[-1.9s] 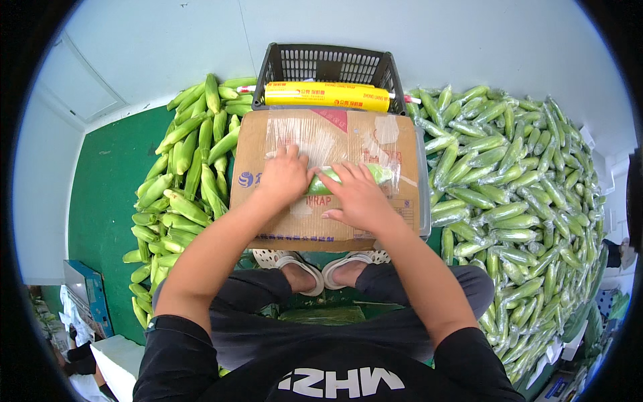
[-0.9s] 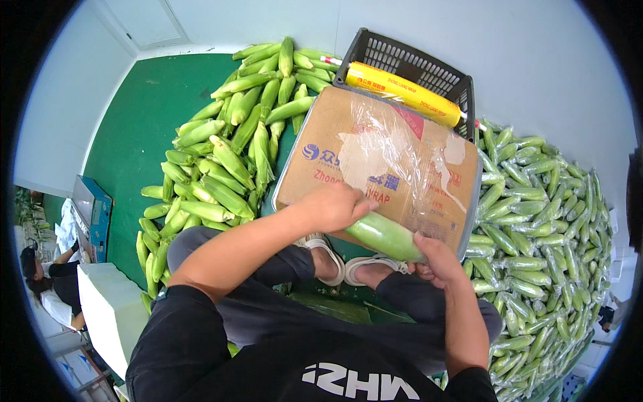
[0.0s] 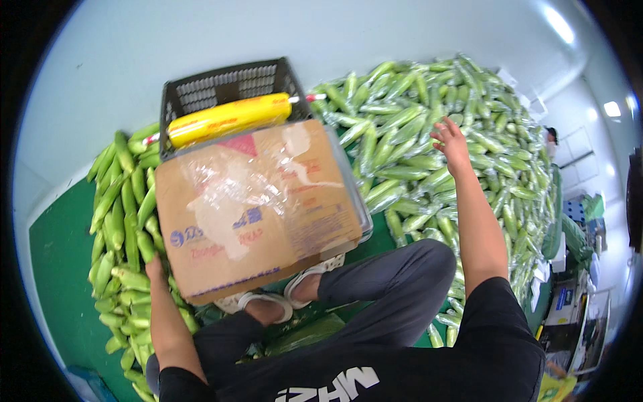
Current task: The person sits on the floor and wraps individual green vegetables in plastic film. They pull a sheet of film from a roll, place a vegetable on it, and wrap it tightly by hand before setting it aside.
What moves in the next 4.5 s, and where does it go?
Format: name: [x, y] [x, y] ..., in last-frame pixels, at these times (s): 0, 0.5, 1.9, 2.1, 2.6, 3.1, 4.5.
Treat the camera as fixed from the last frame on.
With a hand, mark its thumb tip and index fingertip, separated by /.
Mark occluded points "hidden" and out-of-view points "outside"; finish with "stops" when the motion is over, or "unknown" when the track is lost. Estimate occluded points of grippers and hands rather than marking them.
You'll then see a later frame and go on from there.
green ear of corn: [148, 249] [219, 156] [269, 207] [253, 183] [294, 261] [268, 227] [299, 232]
left hand: [157, 249]/[156, 255] [206, 194]/[200, 168] [258, 230]/[244, 204] [235, 185]/[222, 175] [275, 282]/[264, 257] [229, 215]/[226, 187] [220, 234]/[225, 235]
right hand: [441, 126]/[443, 118] [294, 214]/[308, 213] [288, 184]/[287, 180] [268, 177]/[274, 158] [301, 246]/[319, 249] [266, 244]/[258, 237] [333, 244]/[329, 220]

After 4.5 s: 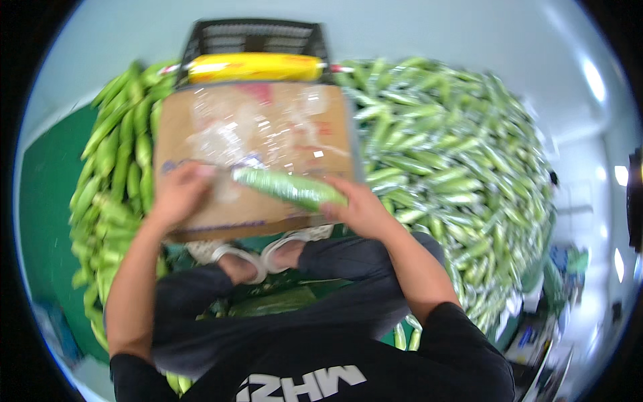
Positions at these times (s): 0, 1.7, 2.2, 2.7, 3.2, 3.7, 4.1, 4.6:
green ear of corn: hidden [258, 137] [265, 144] [270, 159] [272, 169] [277, 287] [280, 247] [333, 154]
left hand: [207, 172]/[211, 176] [196, 147]/[196, 148] [242, 153]/[225, 145] [249, 178]/[236, 153] [228, 150]/[217, 129] [247, 184]/[243, 153] [264, 251]/[251, 240] [162, 199]/[157, 184]
right hand: [324, 207]/[324, 182] [289, 144]/[292, 135] [288, 121]/[301, 114] [289, 154]/[301, 154] [268, 183]/[256, 165] [291, 286]/[282, 274] [305, 251]/[296, 239] [368, 189]/[368, 185]

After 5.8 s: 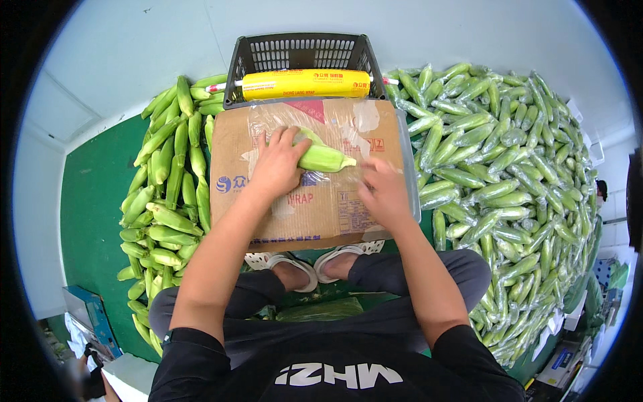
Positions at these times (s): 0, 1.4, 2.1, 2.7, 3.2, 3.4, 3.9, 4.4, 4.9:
green ear of corn: [313, 157] [330, 215] [324, 276] [329, 249] [489, 217] [520, 258] [510, 212] stops
green ear of corn: [174, 218] [174, 218] [174, 218] [174, 218] [174, 218] [178, 209] [165, 145] [297, 157] [300, 136]
left hand: [298, 162]/[303, 139] [319, 239]/[305, 199] [272, 171]/[269, 145] [316, 256]/[308, 229] [183, 211]/[181, 195] [191, 224]/[191, 212] [163, 148]/[155, 145] [284, 158]/[280, 157] [240, 127]/[242, 132]
right hand: [357, 184]/[365, 182] [339, 189]/[362, 208] [325, 289]/[317, 281] [357, 254]/[355, 239] [499, 213]/[501, 219] [539, 244]/[536, 244] [354, 204]/[363, 207] [355, 199]/[364, 196] [330, 155]/[339, 137]

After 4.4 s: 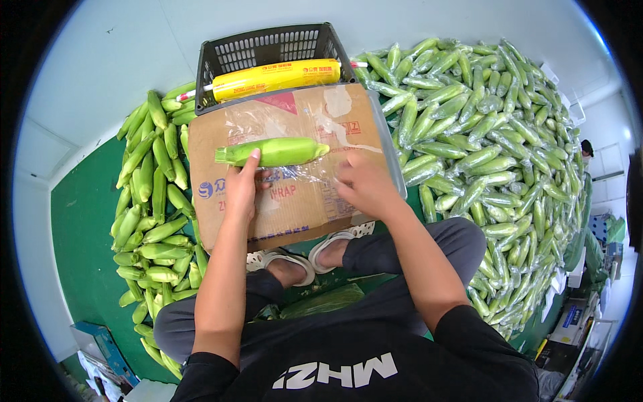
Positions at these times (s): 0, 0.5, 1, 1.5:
green ear of corn: [273, 152] [273, 130] [285, 133] [303, 174]
left hand: [260, 155]/[257, 155] [212, 130]/[215, 135] [257, 145]/[238, 148] [281, 208]/[263, 182]
right hand: [337, 185]/[346, 181] [306, 146]/[312, 127] [310, 119]/[321, 114] [326, 166]/[344, 176]

